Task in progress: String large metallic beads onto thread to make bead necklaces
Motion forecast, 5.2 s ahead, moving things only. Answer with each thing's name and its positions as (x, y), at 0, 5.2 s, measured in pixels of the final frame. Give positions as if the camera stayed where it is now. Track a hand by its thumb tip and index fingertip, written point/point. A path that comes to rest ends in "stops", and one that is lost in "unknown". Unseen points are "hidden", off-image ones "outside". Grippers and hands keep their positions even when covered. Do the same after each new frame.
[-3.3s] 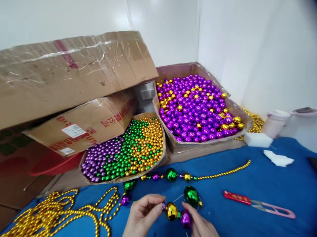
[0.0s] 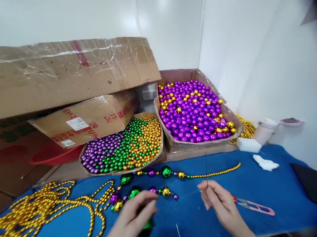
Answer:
left hand: (164, 200)/(167, 195) (154, 174)/(156, 172)

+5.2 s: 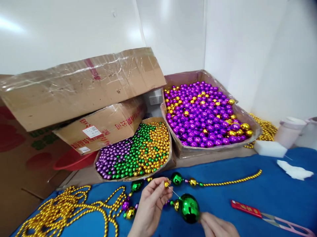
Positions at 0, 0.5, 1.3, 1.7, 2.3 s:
large green metallic bead: hidden (196, 210) (216, 220) (194, 217) (167, 203)
small gold bead: (167, 184) (186, 199) (205, 206) (214, 209) (174, 200)
long beading needle: hidden (194, 209) (226, 182) (242, 169) (241, 161)
left hand: (165, 182)/(166, 180) (187, 194)/(188, 197) outside/(218, 200) (201, 225)/(197, 211) (175, 205)/(173, 184)

